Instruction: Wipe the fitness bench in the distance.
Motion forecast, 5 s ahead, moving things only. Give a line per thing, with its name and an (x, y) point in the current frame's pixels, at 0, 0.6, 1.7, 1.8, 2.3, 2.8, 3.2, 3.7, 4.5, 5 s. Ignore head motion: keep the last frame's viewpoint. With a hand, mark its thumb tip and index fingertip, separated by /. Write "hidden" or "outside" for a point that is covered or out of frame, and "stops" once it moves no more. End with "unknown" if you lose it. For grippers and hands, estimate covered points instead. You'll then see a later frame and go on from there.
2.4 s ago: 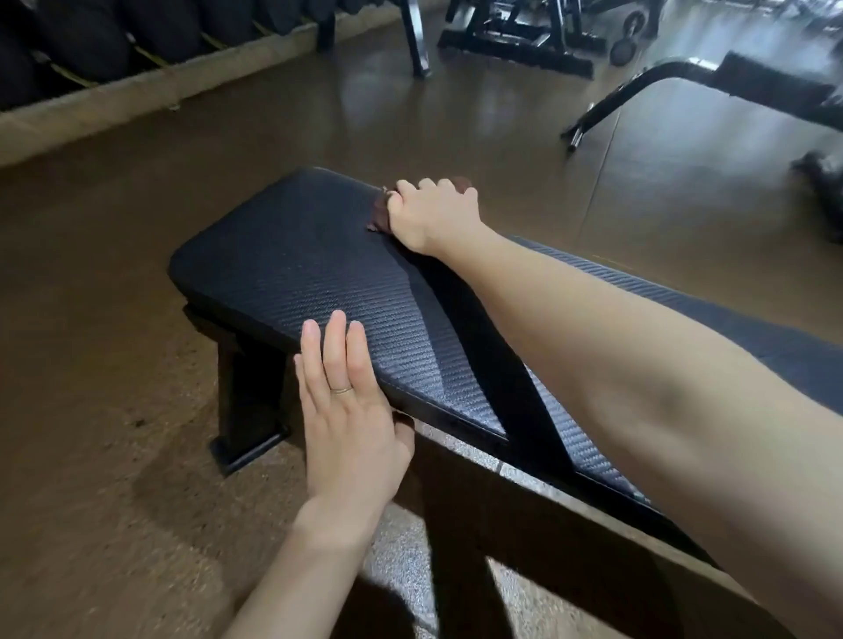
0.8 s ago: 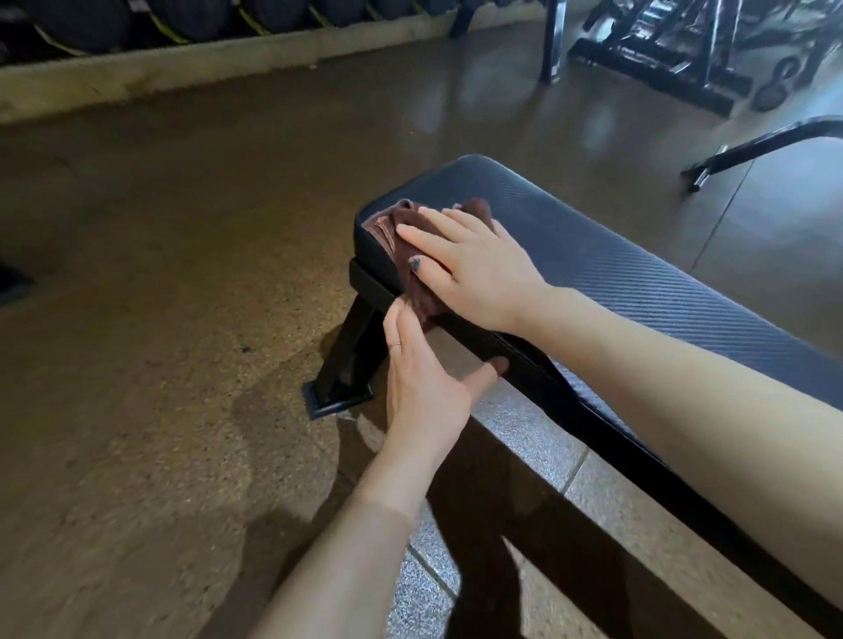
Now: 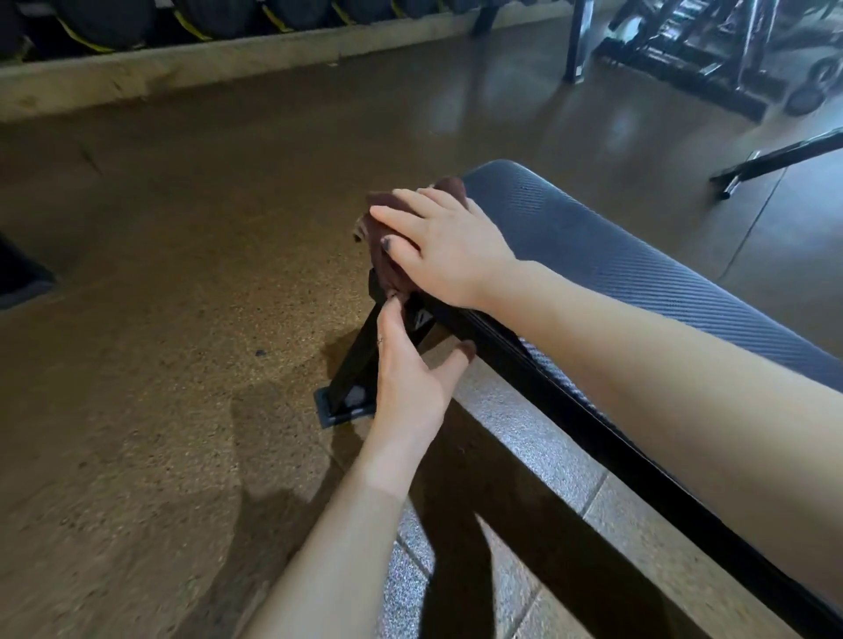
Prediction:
brown cloth rag: (399, 233) (429, 248) (519, 219) (474, 197) (541, 189) (592, 231) (502, 226) (425, 211) (563, 236) (455, 293)
left hand: (474, 343)/(408, 289) (564, 400)/(434, 281) (558, 395)/(451, 271) (558, 397)/(454, 271) (557, 400)/(450, 278) (556, 399)/(452, 275) (560, 400)/(453, 276) (554, 401)/(439, 276) (558, 395)/(438, 275) (454, 289)/(460, 291)
right hand: (390, 231)/(375, 211) (435, 239)/(407, 226) (534, 213)/(516, 194) (484, 184)/(465, 173) (561, 177)/(545, 181) (611, 211)/(601, 213) (504, 239)/(486, 222) (434, 198)/(411, 194) (573, 234)/(556, 227) (466, 302)/(446, 278)

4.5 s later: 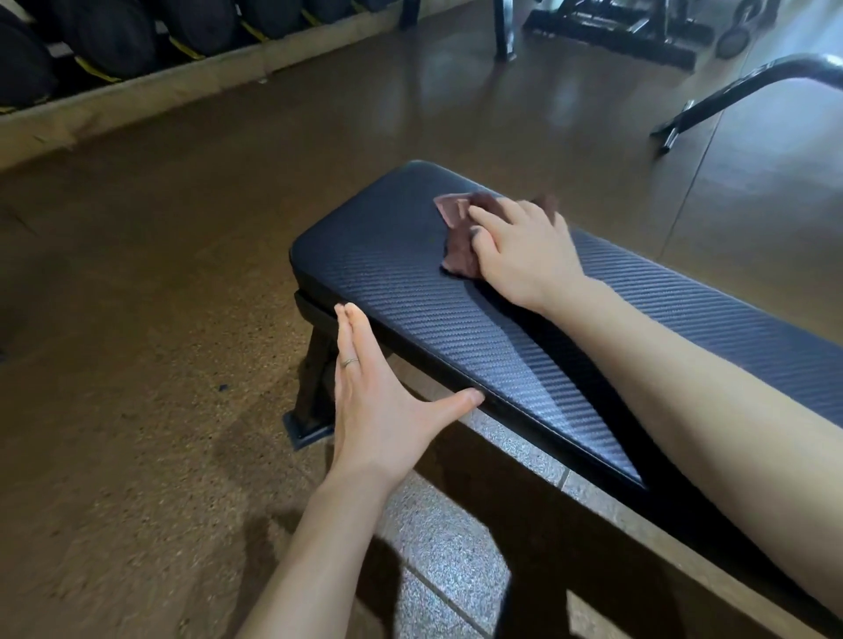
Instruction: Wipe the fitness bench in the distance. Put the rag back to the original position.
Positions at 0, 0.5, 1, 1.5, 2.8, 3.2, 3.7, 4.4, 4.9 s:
brown cloth rag: (477, 229) (363, 316) hidden hidden hidden hidden hidden hidden hidden
left hand: (481, 389)/(351, 292) (351, 309)/(368, 307) unknown
right hand: (482, 227)/(472, 221) (373, 316)/(357, 295) unknown

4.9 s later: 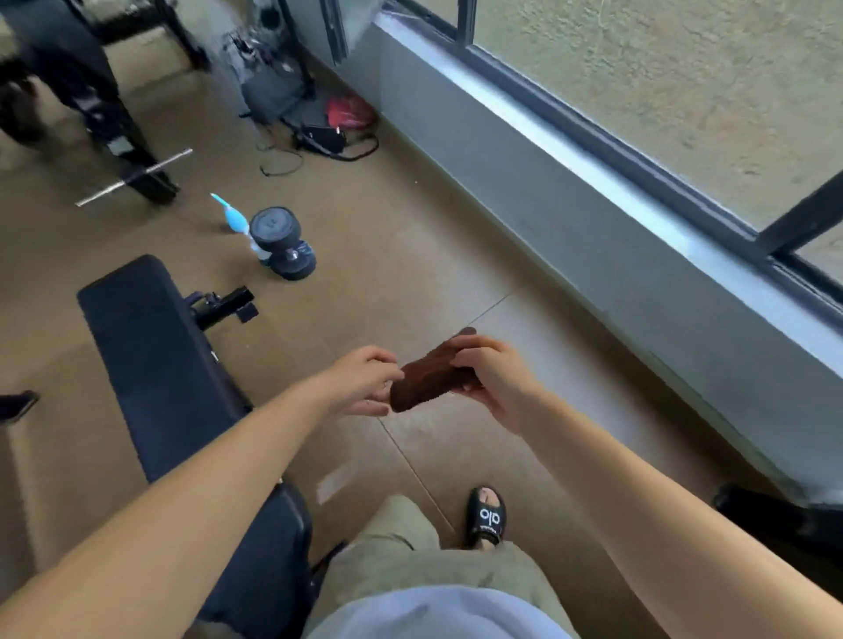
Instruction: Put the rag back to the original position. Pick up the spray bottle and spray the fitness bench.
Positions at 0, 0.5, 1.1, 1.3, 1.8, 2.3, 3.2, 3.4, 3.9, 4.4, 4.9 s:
brown cloth rag: (432, 373) (340, 209) (262, 152) (263, 164) (266, 215) (267, 229) (269, 219) stops
white spray bottle with teal label: (258, 249) (258, 249) (258, 249) (258, 249) (258, 249) (258, 249) (246, 263) (226, 271) (236, 285) (212, 282) (219, 294)
left hand: (402, 376)/(402, 368) (310, 217)/(308, 216) (250, 154)/(249, 153) (255, 167)/(251, 165) (261, 224)/(260, 220) (247, 229)/(246, 226) (230, 240)/(229, 242) (213, 244)/(214, 247) (202, 256)/(205, 262) (198, 321)/(166, 326) (200, 322)/(167, 324)
right hand: (456, 366)/(447, 348) (343, 196)/(335, 184) (270, 141)/(261, 135) (270, 156)/(261, 151) (279, 209)/(272, 209) (258, 217)/(259, 219) (238, 230)/(226, 223) (235, 258)/(209, 244) (218, 275)/(204, 269) (185, 277)/(181, 276) (189, 291)/(182, 289)

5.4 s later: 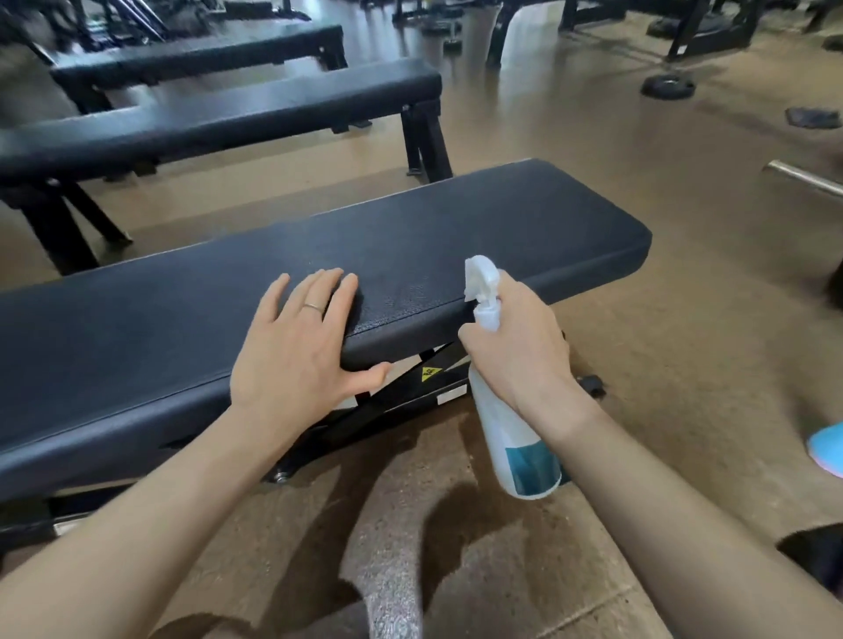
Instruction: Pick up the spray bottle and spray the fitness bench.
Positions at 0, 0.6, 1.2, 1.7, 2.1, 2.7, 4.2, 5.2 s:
white spray bottle with teal label: (508, 402) (422, 492) outside outside outside outside hidden hidden
left hand: (385, 363)/(341, 286) (233, 392)/(165, 352) outside outside outside outside unknown
right hand: (476, 323)/(479, 304) (388, 381)/(391, 370) (22, 493)/(23, 467) outside outside outside unknown

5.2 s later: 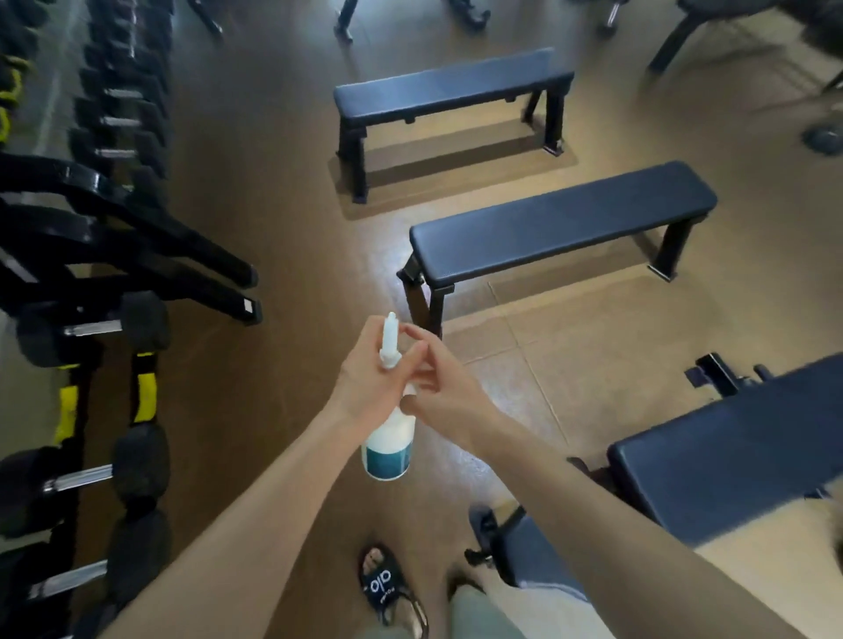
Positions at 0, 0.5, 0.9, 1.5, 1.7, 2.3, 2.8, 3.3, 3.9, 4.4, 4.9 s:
white spray bottle with teal label: (389, 415) (438, 286) (473, 231) (482, 261) (475, 270) (467, 277) (466, 280) (480, 292) (517, 295) (548, 290) (580, 282)
left hand: (422, 342)/(407, 332) (460, 243)/(439, 230) (465, 201)/(448, 190) (452, 262)/(424, 245) (457, 270)/(434, 239) (457, 273)/(433, 247) (458, 275)/(429, 250) (458, 274)/(429, 250) (488, 270)/(491, 257) (513, 262)/(518, 255) (528, 262)/(544, 251)
right hand: (402, 403)/(401, 332) (415, 254)/(425, 238) (459, 214)/(465, 195) (475, 264)/(477, 249) (472, 273)/(470, 260) (463, 282)/(463, 271) (464, 287)/(464, 279) (478, 280)/(476, 271) (517, 275)/(517, 268) (548, 266)/(548, 261) (581, 256)/(580, 250)

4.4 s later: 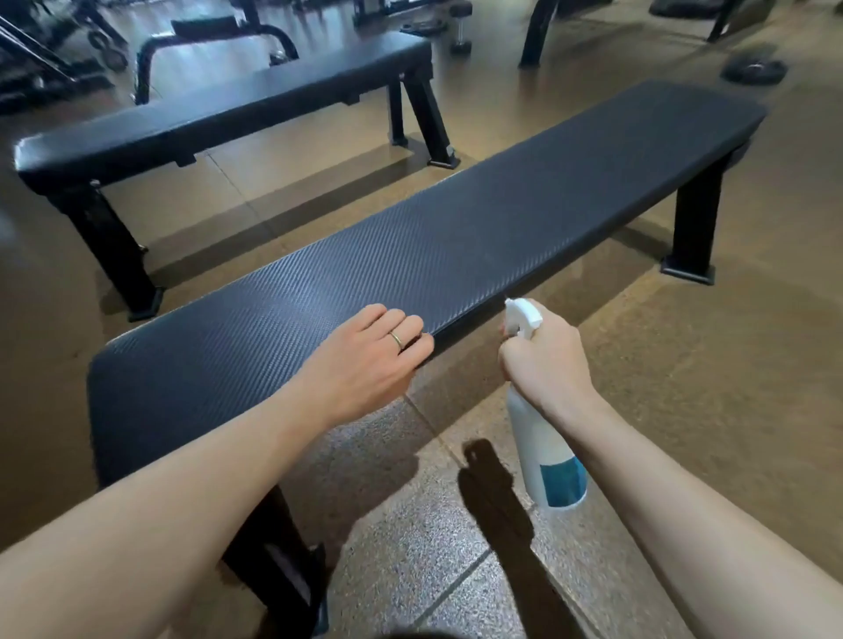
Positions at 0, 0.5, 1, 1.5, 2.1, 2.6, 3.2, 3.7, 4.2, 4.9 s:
white spray bottle with teal label: (541, 419) (634, 365) (650, 304) (672, 271) (722, 241) (774, 205) (822, 139) outside outside outside
left hand: (407, 361)/(413, 337) (451, 344)/(482, 303) (557, 281)/(559, 262) (607, 231)/(620, 193) (643, 218)/(638, 192) (697, 167)/(697, 152) (748, 112)/(732, 117) outside outside outside
right hand: (511, 343)/(506, 326) (598, 283)/(588, 265) (627, 246)/(623, 226) (661, 216)/(655, 200) (704, 181)/(700, 170) (763, 136)/(750, 133) (803, 101)/(791, 93) outside outside outside

